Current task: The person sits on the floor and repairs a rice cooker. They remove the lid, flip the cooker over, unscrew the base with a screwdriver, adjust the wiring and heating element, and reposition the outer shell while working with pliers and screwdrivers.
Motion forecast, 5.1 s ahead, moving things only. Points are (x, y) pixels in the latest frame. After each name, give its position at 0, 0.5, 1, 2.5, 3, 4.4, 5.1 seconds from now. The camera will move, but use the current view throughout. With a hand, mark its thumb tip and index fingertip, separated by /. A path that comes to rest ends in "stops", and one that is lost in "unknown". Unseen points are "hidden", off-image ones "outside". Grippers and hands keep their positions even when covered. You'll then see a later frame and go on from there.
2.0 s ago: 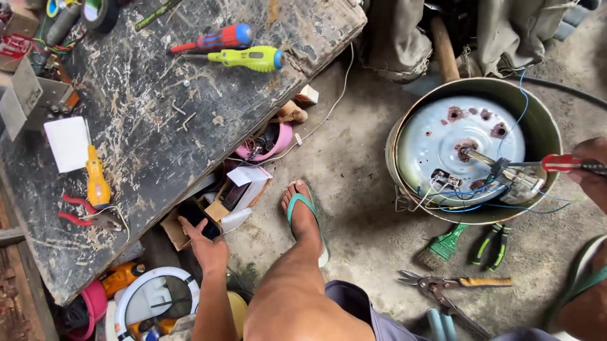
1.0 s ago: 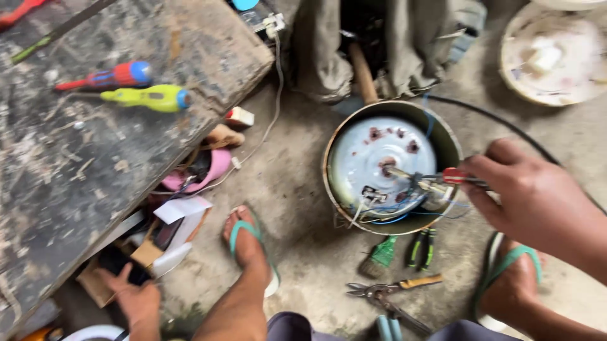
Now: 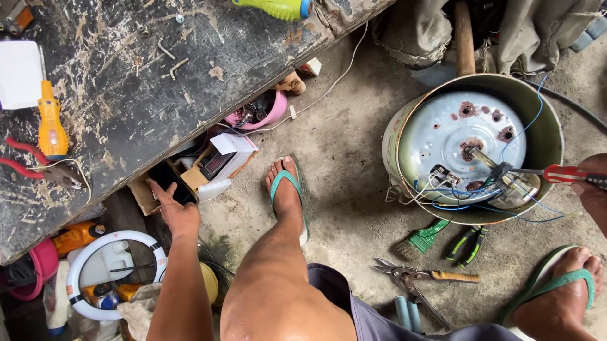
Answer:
screwdriver with red, white and black handle: hidden hidden (578, 165) (583, 149) (571, 152) (588, 157) (582, 166)
left hand: (187, 205)/(148, 179) (191, 205)/(150, 180) (201, 203)/(168, 178) (490, 150)/(497, 149) (482, 164)/(488, 156) (482, 162)/(497, 158) (480, 166)/(496, 163)

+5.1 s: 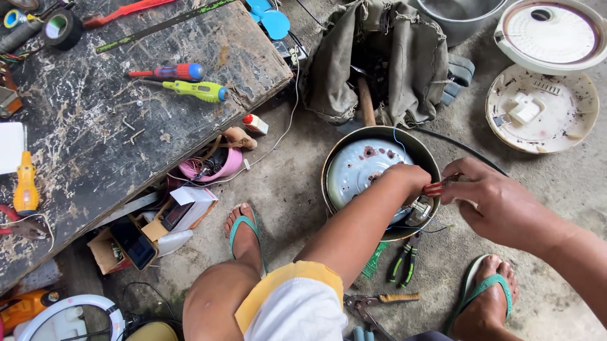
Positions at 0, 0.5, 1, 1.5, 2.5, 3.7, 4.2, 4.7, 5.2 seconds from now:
screwdriver with red, white and black handle: (433, 189) (437, 199) (442, 189) (454, 177) (469, 219) (427, 213) (423, 215) (418, 217) (419, 212)
left hand: (401, 198)/(414, 195) (413, 195)/(415, 194) (414, 188)/(417, 187) (374, 157)/(380, 155) (142, 112)/(142, 107) (398, 207)/(391, 200) stops
right hand: (452, 204)/(435, 189) (446, 211)/(443, 184) (459, 204)/(447, 182) (477, 197)/(474, 174) (483, 225)/(482, 204) (440, 227)/(437, 207) (436, 230)/(433, 209) (423, 231)/(432, 213) (420, 226)/(444, 210)

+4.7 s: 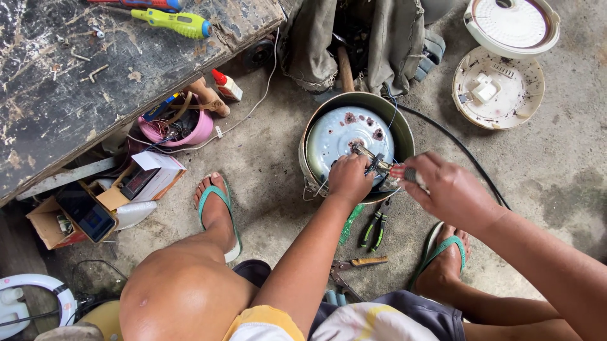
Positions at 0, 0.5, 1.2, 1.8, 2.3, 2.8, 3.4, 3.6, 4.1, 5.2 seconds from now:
right hand: (404, 183)/(411, 167) (400, 179)/(422, 165) (407, 178)/(425, 166) (408, 184)/(391, 175) (409, 182)/(394, 170) (408, 174)/(409, 157) (410, 177)/(404, 162) (411, 181)/(396, 155) (408, 178)/(416, 161) (405, 178)/(405, 157)

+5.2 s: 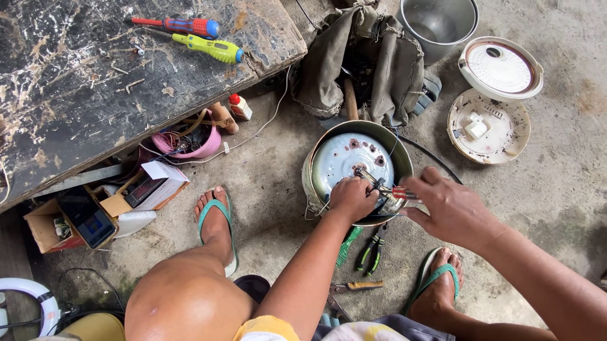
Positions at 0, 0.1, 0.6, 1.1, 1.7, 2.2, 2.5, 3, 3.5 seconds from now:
right hand: (406, 203)/(406, 183) (406, 200)/(413, 185) (411, 206)/(401, 186) (407, 201)/(411, 187) (407, 199)/(412, 182) (407, 205)/(403, 188) (413, 203)/(407, 185) (421, 203)/(410, 187) (425, 203)/(411, 190)

